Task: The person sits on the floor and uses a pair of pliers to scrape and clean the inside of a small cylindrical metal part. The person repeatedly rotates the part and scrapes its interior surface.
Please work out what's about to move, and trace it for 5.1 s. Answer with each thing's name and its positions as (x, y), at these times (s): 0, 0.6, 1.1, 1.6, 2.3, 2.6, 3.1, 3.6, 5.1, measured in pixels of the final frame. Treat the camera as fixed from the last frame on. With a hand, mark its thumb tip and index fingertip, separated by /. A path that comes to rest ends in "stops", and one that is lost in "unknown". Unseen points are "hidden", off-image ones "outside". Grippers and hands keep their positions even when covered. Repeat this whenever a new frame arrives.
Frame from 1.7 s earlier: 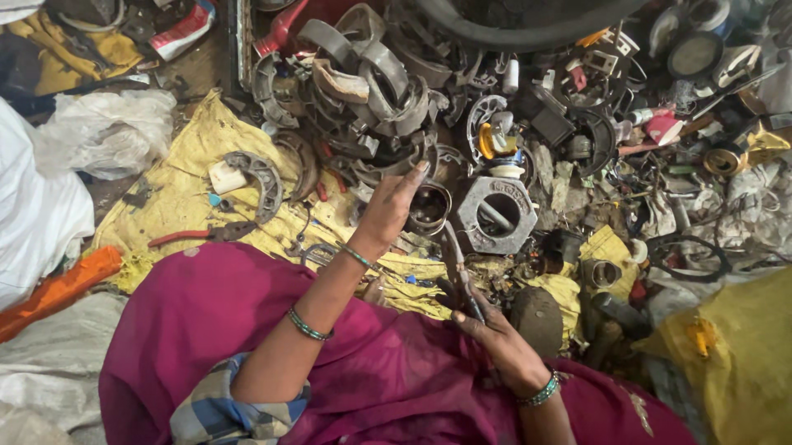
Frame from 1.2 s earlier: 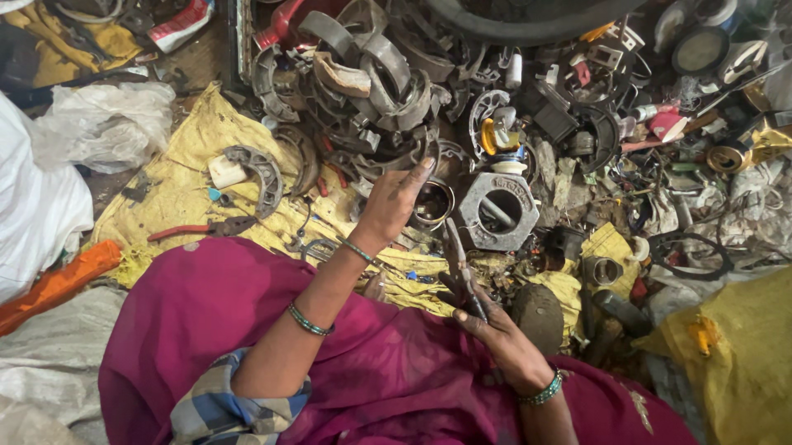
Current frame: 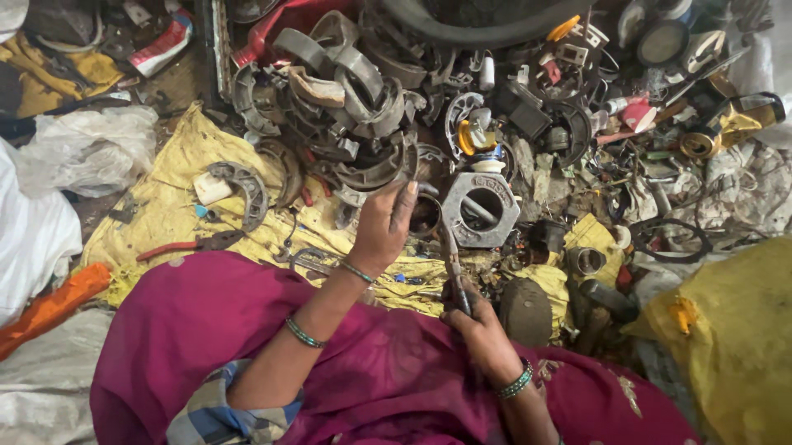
small cylindrical metal piston: (422, 211) (419, 189) (419, 195) (418, 197) (426, 211) (427, 209) (421, 195) (414, 198) (418, 217)
pliers with dark red handles: (455, 274) (487, 267) (483, 262) (456, 271) (451, 271) (452, 268) (450, 271) (449, 270) (436, 279)
left hand: (412, 186)/(413, 191) (403, 173)/(415, 156) (410, 198)/(424, 168) (401, 202)/(420, 172) (411, 212)/(435, 187) (413, 211)/(437, 187) (413, 199)/(415, 181) (403, 191)/(407, 188) (412, 203)/(415, 194)
right hand: (450, 314)/(460, 283) (477, 293)/(471, 275) (471, 287)/(471, 256) (456, 304)/(451, 278) (448, 304)/(451, 270) (445, 309)/(451, 278) (447, 305)/(442, 278) (450, 304)/(445, 279) (438, 320)/(431, 303)

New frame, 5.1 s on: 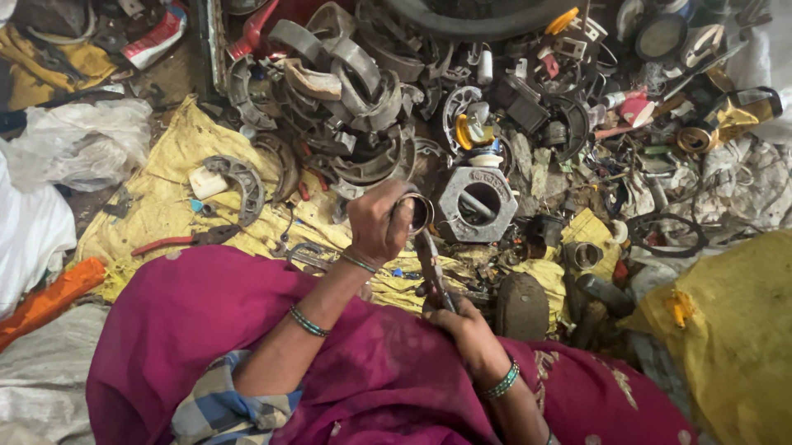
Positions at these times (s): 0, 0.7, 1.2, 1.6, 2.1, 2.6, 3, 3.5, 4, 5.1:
small cylindrical metal piston: (415, 211) (415, 204) (451, 239) (452, 243) (458, 245) (462, 252) (459, 242) (437, 228) (424, 225) (445, 228)
left hand: (408, 197)/(411, 188) (388, 178)/(409, 176) (446, 217)/(453, 216) (446, 219)/(452, 221) (460, 231)/(473, 227) (466, 249)/(474, 231) (456, 236)/(466, 225) (423, 208)/(440, 202) (410, 200)/(429, 200) (437, 222)/(439, 198)
right hand: (435, 315)/(428, 298) (426, 292)/(450, 272) (479, 257)/(475, 243) (478, 261)/(479, 245) (478, 263)/(476, 253) (483, 264)/(482, 263) (487, 265)/(482, 264) (587, 277)/(595, 272) (576, 283)/(583, 284) (519, 264)/(520, 246)

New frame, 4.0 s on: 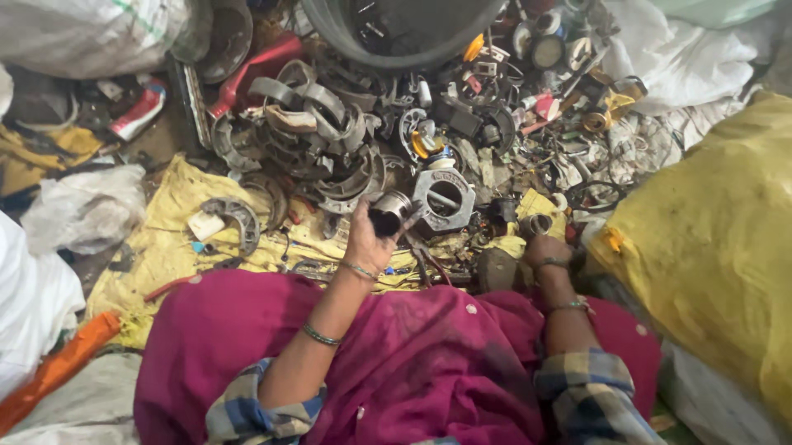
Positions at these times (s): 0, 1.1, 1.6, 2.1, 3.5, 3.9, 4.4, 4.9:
small cylindrical metal piston: (390, 213) (407, 209) (411, 205) stops
thin dark-handled screwdriver: hidden (468, 212) (441, 227) stops
left hand: (373, 195)/(389, 192) (399, 204)/(396, 187) (405, 217)/(408, 198) (414, 212)/(411, 194) (417, 211)/(411, 194) (419, 206)/(415, 192) (418, 212)/(413, 194) (419, 214)/(413, 195)
right hand: (529, 244)/(536, 244) (473, 226)/(471, 214) (443, 237)/(444, 215) (446, 238)/(449, 219) (449, 231)/(447, 224) (452, 232)/(451, 224) (449, 237)/(449, 224) (448, 238)/(449, 228)

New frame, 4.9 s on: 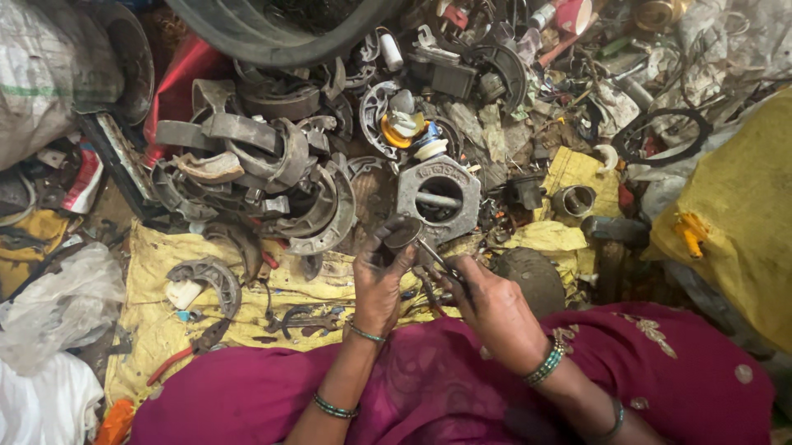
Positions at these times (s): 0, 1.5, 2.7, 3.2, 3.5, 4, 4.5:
small cylindrical metal piston: (406, 239) (437, 258) (416, 243) (430, 254) (414, 243) stops
thin dark-handled screwdriver: (449, 269) (484, 243) (460, 264) (501, 227) (459, 262) stops
left hand: (413, 250)/(403, 223) (439, 273)/(432, 239) (417, 251)/(412, 223) (431, 267)/(424, 233) (417, 252)/(408, 224) (421, 256)/(409, 225) (422, 249)/(413, 224)
right hand: (452, 284)/(453, 270) (458, 270)/(470, 244) (462, 275)/(469, 267) (501, 232)/(508, 236) (463, 272)/(466, 259) (464, 273)/(475, 273) (469, 273)/(479, 268)

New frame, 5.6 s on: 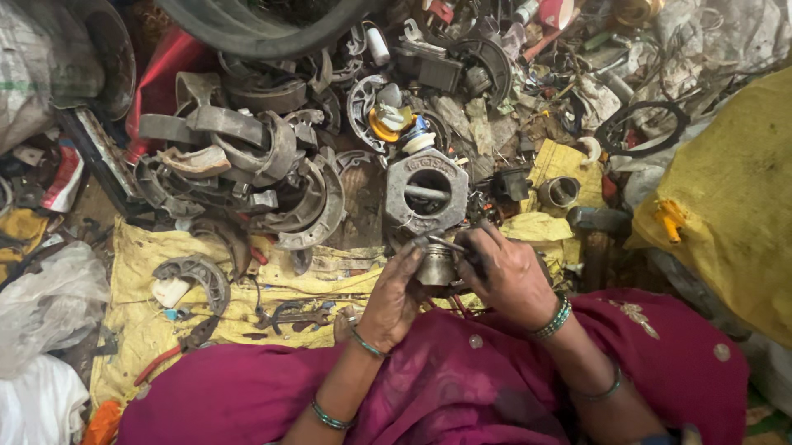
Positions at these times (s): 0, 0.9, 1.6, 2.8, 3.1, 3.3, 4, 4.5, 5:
small cylindrical metal piston: (434, 263) (410, 249) (411, 249) (409, 252) (417, 260) (410, 252) (415, 250) (419, 244) (430, 265)
thin dark-handled screwdriver: (463, 248) (446, 262) (443, 257) (447, 262) (461, 237) (457, 252) stops
left hand: (418, 254)/(435, 238) (408, 249)/(412, 231) (406, 247)/(407, 229) (407, 249)/(405, 226) (407, 256)/(413, 232) (386, 241)/(401, 224) (398, 241)/(410, 226) (409, 238)/(413, 226) (421, 264)/(422, 235)
right hand: (459, 262)/(464, 242) (446, 270)/(457, 266) (450, 276)/(455, 266) (449, 268)/(457, 260) (464, 245)/(471, 247) (459, 255)/(467, 256) (451, 261)/(463, 258) (457, 253)/(463, 246) (528, 225)/(538, 216)

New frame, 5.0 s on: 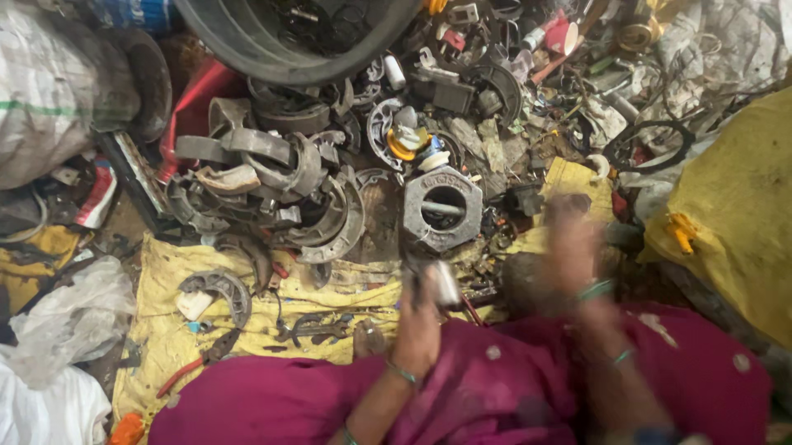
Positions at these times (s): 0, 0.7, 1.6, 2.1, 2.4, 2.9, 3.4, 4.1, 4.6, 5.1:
small cylindrical metal piston: (439, 282) (412, 257) (417, 260) (435, 274) (433, 275) (433, 273) (431, 263) (421, 261) (434, 249) (423, 262)
thin dark-handled screwdriver: (460, 267) (460, 275) (458, 271) (472, 237) (471, 255) (480, 256) (474, 258) (464, 255) (478, 248) (474, 255)
left hand: (431, 281)/(430, 253) (418, 271)/(396, 241) (430, 271)/(414, 249) (421, 272)/(426, 246) (411, 260)/(426, 235) (449, 296)/(423, 233) (433, 275)/(422, 241) (403, 260)/(428, 253) (439, 288)/(420, 235) (441, 284)/(424, 243)
right hand: (533, 242)/(542, 232) (461, 280)/(466, 274) (467, 277)/(475, 270) (477, 255)/(474, 239) (463, 263)/(462, 249) (462, 270)/(464, 258) (464, 267)/(465, 255) (442, 283)/(433, 242) (456, 271)/(449, 233) (439, 293)/(443, 238)

